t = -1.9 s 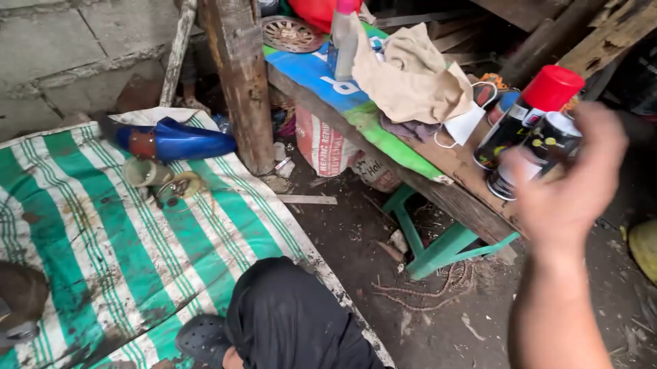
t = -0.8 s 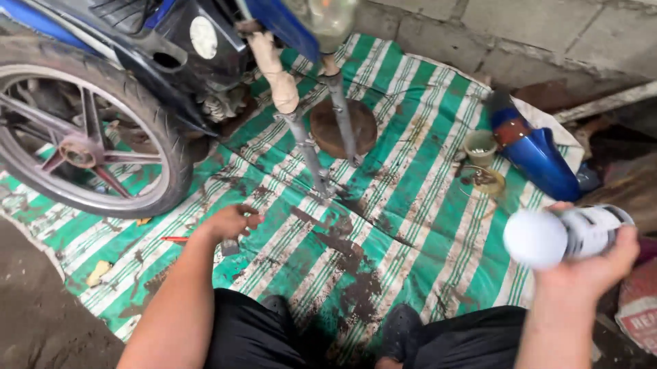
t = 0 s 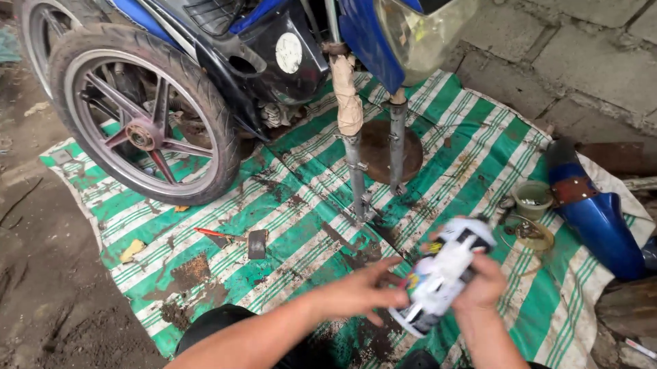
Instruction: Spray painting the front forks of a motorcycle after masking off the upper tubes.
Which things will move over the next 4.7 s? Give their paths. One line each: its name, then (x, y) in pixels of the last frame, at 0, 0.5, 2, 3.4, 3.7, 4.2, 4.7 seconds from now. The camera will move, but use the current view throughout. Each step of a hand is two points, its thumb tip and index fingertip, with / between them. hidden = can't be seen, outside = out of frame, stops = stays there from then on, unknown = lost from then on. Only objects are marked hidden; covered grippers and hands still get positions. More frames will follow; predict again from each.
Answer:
white and black spray paint can: (443, 275) (462, 270) (452, 271) (534, 283) (511, 295) (426, 239) (533, 270)
left hand: (401, 297)/(398, 260) (396, 258)/(381, 246) (351, 95)/(341, 92) (347, 96)/(338, 96) (346, 105)/(331, 107) (395, 257)/(374, 217) (382, 351)/(385, 296)
right hand: (476, 258)/(455, 221) (488, 244)/(494, 209) (507, 246)/(483, 235) (576, 260)/(534, 206) (531, 284)/(530, 231) (454, 219)/(469, 203) (575, 255)/(537, 224)

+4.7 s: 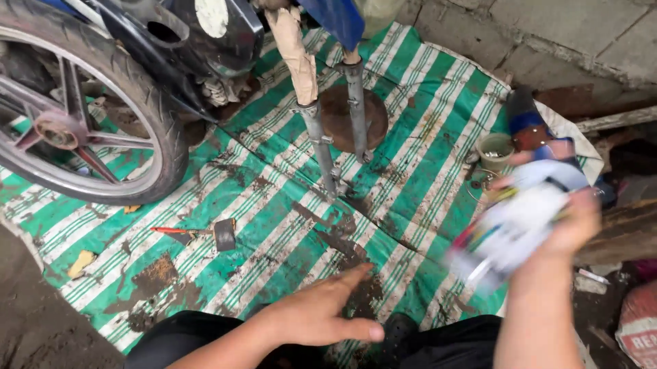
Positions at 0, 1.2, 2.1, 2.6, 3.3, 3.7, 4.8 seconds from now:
white and black spray paint can: (513, 223) (390, 236) (377, 167) (377, 162) (364, 145) (366, 145) (370, 142)
left hand: (373, 340)/(367, 272) (362, 330)/(340, 268) (363, 336)/(362, 320) (358, 334)/(361, 322) (353, 334)/(361, 321) stops
right hand: (558, 206)/(514, 172) (376, 227)/(406, 180) (364, 159)/(391, 115) (363, 151)/(383, 111) (349, 133)/(367, 96) (350, 133)/(368, 95) (354, 127)/(374, 91)

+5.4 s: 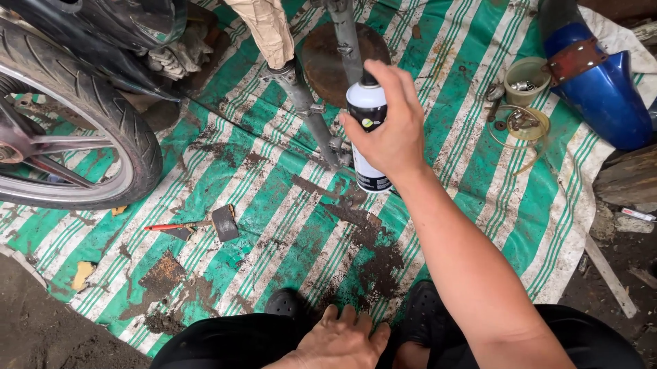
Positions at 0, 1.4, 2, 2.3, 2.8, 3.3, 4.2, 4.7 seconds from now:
white and black spray paint can: (370, 133) (380, 169) (384, 184) (394, 208) (350, 154) (351, 173) (332, 177) (331, 179)
left hand: (365, 346)/(377, 328) (366, 349)/(378, 325) outside/(376, 328) (369, 359)/(376, 332) (383, 367)/(391, 350) outside/(370, 318) outside/(386, 336) (386, 356)/(387, 337)
right hand: (347, 118)/(367, 68) (361, 153)/(376, 113) (368, 169)/(384, 134) (378, 191)/(392, 161) (333, 145)/(350, 106) (337, 163)/(356, 115) (320, 159)/(330, 118) (318, 163)/(327, 122)

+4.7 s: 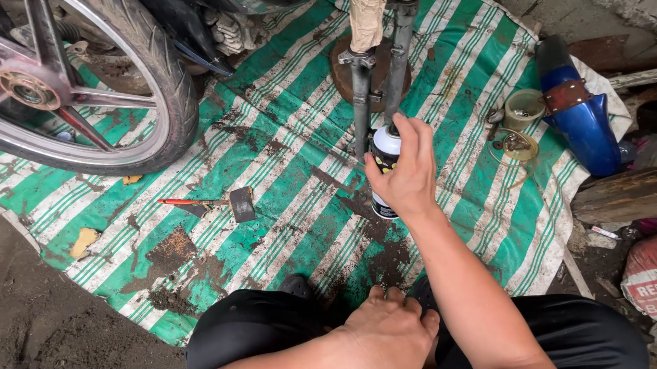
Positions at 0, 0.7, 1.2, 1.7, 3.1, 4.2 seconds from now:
white and black spray paint can: (386, 169) (393, 146) (399, 150) (403, 152) (405, 186) (391, 222)
left hand: (418, 339)/(414, 323) (419, 344)/(417, 327) (420, 343)/(417, 329) (422, 345)/(419, 329) (419, 347)/(418, 331) (426, 351)/(420, 336)
right hand: (371, 153)/(398, 114) (378, 129)/(407, 82) (384, 133)/(411, 85) (388, 135)/(416, 89) (392, 172)/(420, 139) (378, 207)/(394, 179)

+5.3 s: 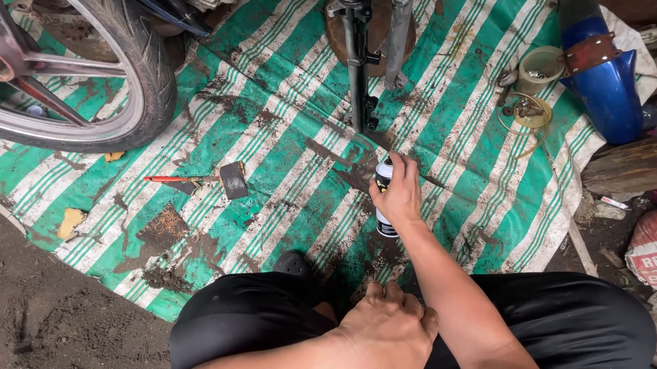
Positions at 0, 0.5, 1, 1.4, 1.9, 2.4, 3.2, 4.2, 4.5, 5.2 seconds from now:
white and black spray paint can: (386, 195) (362, 188) (358, 186) (354, 186) (349, 135) (323, 175) (237, 193) (239, 122) (252, 127) (552, 63)
left hand: (417, 335)/(413, 317) (414, 340)/(412, 321) (415, 337)/(411, 319) (418, 339)/(415, 322) (413, 347)/(410, 319) (320, 193)/(294, 115) (240, 167)/(191, 104) (258, 93)/(226, 62) (270, 94)/(219, 56) outside
right hand: (374, 180)/(393, 151) (350, 183)/(360, 149) (346, 183)/(357, 149) (338, 181)/(351, 148) (327, 127)/(346, 83) (310, 184)/(356, 90) (377, 226)/(376, 171) (381, 176)/(373, 156) (353, 193)/(364, 134) (618, 25)/(581, 9)

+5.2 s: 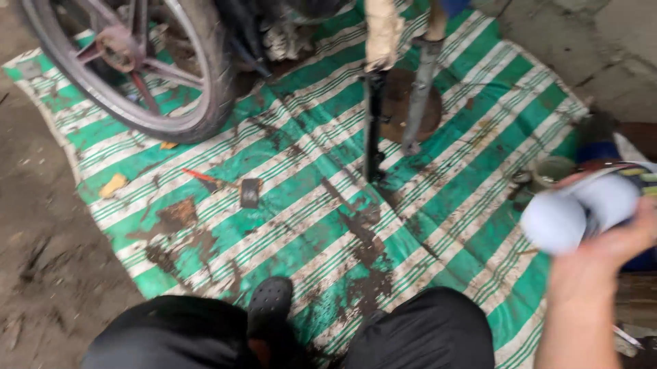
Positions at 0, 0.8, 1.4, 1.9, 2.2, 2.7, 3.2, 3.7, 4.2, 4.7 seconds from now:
white and black spray paint can: (580, 210) (448, 264) (433, 239) (483, 159) (485, 115) (486, 114) (490, 114) (502, 107) (491, 148) (461, 175)
left hand: (85, 324)/(81, 319) (417, 322)/(413, 265) (401, 281)/(415, 242) (407, 245)/(400, 224) (392, 271)/(383, 255) (380, 283)/(377, 272) (344, 284)/(371, 280) (331, 281)/(368, 285) (332, 286)/(362, 288) (339, 288)/(363, 290)
right hand: (642, 200)/(612, 177) (472, 275)/(520, 206) (453, 239)/(501, 180) (469, 148)/(521, 108) (473, 98)/(516, 60) (474, 97)/(516, 61) (479, 97)/(521, 61) (491, 89)/(537, 53) (481, 131)/(517, 102) (452, 155)/(477, 130)

